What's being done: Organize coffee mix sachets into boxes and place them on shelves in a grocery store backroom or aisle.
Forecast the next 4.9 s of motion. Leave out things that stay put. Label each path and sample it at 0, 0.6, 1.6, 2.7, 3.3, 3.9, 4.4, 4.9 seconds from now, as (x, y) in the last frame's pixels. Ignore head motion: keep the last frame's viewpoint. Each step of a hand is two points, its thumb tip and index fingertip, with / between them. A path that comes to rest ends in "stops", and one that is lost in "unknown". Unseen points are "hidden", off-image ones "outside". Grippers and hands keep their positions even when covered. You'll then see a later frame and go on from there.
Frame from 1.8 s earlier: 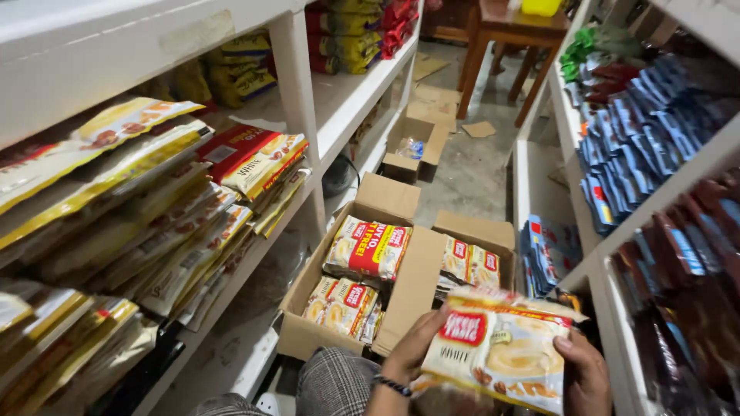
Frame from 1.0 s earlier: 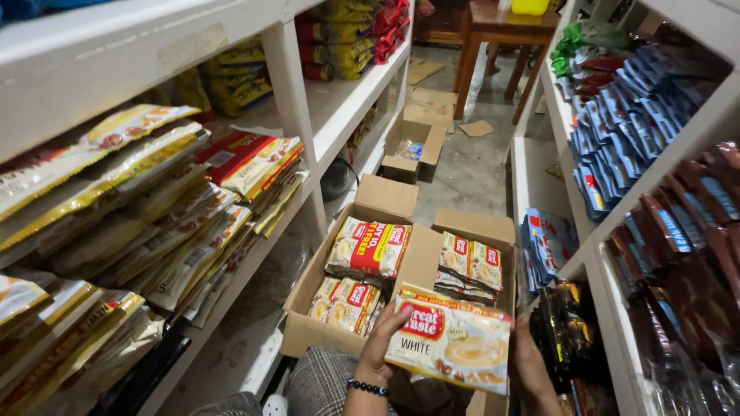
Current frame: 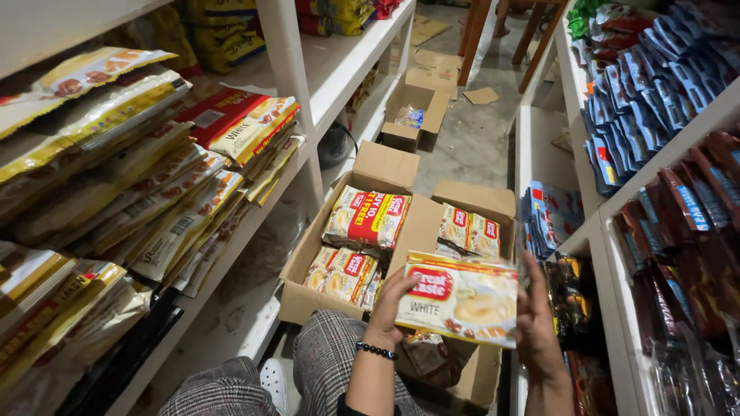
Great Taste White coffee sachet strip: (459, 300) (486, 301) (580, 324) (428, 267) (413, 255) (379, 265) (425, 288) (439, 266)
left hand: (419, 278)/(431, 263) (405, 268)/(410, 278) (454, 371)/(476, 334) (387, 269)/(401, 260) (392, 252)/(395, 241) (339, 239)/(339, 231) (354, 247)/(365, 242) (385, 257)/(407, 252)
right hand: (527, 317)/(526, 255) (526, 297)/(525, 286) (684, 291)/(662, 269) (466, 271)/(475, 244) (456, 317)/(467, 281) (478, 344)/(474, 343) (560, 309)/(553, 289) (472, 220)/(469, 214)

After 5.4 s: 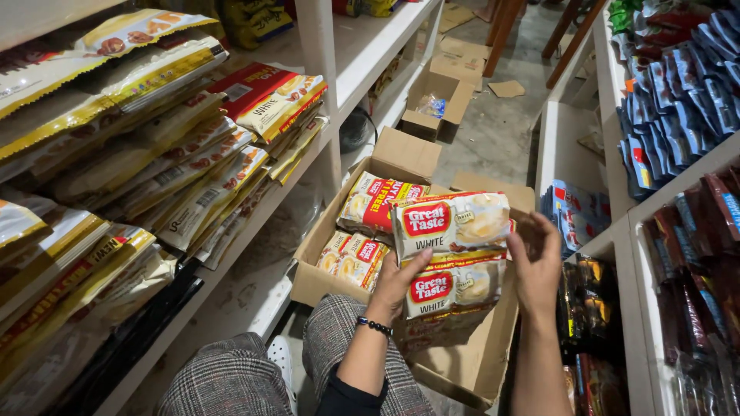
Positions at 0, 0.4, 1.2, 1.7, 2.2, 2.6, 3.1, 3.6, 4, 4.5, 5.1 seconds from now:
Great Taste White coffee sachet strip: (453, 254) (474, 277) (442, 259) (412, 234) (412, 253) (435, 239) (416, 235) (425, 244) (449, 252) (497, 270) (430, 261)
left hand: (429, 255)/(433, 245) (445, 271)/(450, 257) (421, 252)/(426, 243) (374, 232)/(390, 222) (360, 231)/(365, 220) (376, 232)/(380, 222) (392, 244)/(399, 235) (397, 248)/(407, 237) (410, 251)/(425, 246) (420, 257)/(424, 269) (407, 249)/(426, 245)
right hand: (510, 234)/(527, 218) (500, 283)/(504, 267) (517, 259)/(509, 246) (465, 312)/(432, 311) (500, 318)/(485, 301) (515, 273)/(485, 241) (470, 261)/(490, 237) (465, 287)/(443, 265) (485, 280)/(480, 262) (492, 279)/(521, 258) (445, 325)/(453, 270)

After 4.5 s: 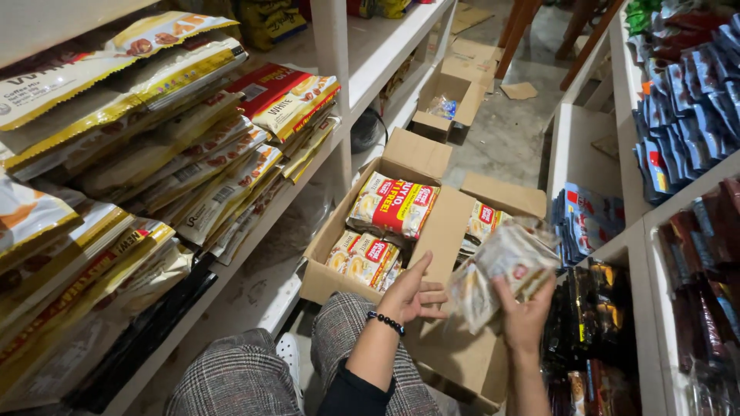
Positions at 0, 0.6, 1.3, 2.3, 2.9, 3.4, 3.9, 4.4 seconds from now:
Great Taste White coffee sachet strip: (503, 272) (436, 262) (450, 255) (330, 54) (287, 49) (289, 80) stops
left hand: (426, 257)/(430, 270) (413, 249)/(432, 245) (427, 258)/(437, 241) (306, 65)/(289, 51) (303, 86)/(274, 49) (388, 169)/(376, 120) (482, 304)/(476, 291) (483, 261)/(461, 249)
right hand: (498, 280)/(528, 259) (449, 325)/(458, 270) (516, 294)/(479, 264) (382, 78)/(365, 63) (298, 50)/(288, 75) (388, 179)/(379, 173) (483, 295)/(482, 291) (486, 253)/(483, 252)

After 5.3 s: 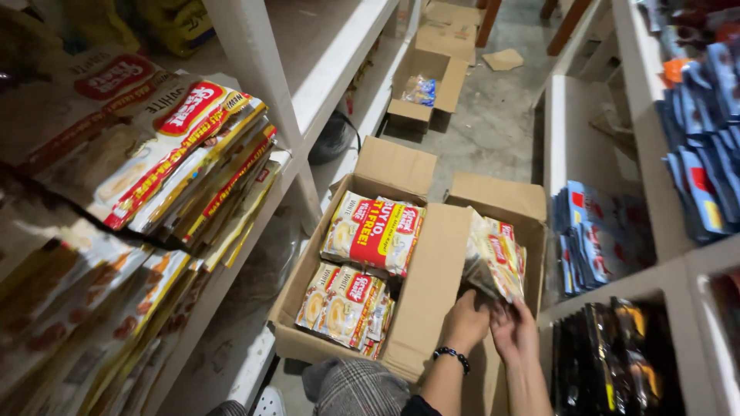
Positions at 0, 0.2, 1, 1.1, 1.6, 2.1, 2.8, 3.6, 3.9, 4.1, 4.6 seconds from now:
Great Taste White coffee sachet strip: (494, 257) (523, 277) (457, 313) (467, 322) (479, 344) (481, 319) (471, 334) (434, 295) (432, 293) (403, 315) (458, 366)
left hand: (489, 308)/(473, 292) (503, 349)/(499, 310) (414, 319)/(430, 298) (418, 327)/(434, 303) (366, 304)/(406, 293) (421, 322)/(432, 306) (431, 362)/(439, 324) (408, 359)/(405, 314) (403, 361)/(400, 310) (375, 339)/(365, 298) (364, 313)/(354, 283)
right hand: (516, 299)/(511, 295) (542, 339)/(536, 335) (542, 365)/(560, 324) (516, 370)/(539, 319) (546, 346)/(541, 321) (566, 318)/(555, 300) (524, 324)/(510, 316) (469, 357)/(464, 325) (465, 353)/(456, 342) (477, 388)/(470, 371) outside/(614, 393)

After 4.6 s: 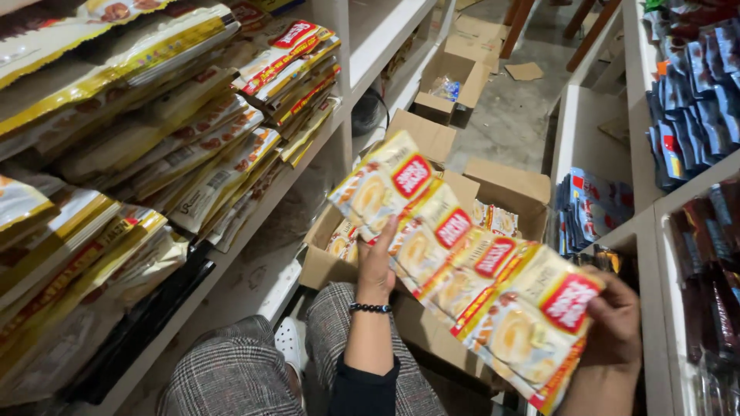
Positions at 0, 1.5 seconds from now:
Great Taste White coffee sachet strip: (462, 266) (466, 247)
left hand: (392, 222)/(383, 204) (431, 247)/(445, 235)
right hand: (590, 298)/(583, 286) (515, 213)/(525, 185)

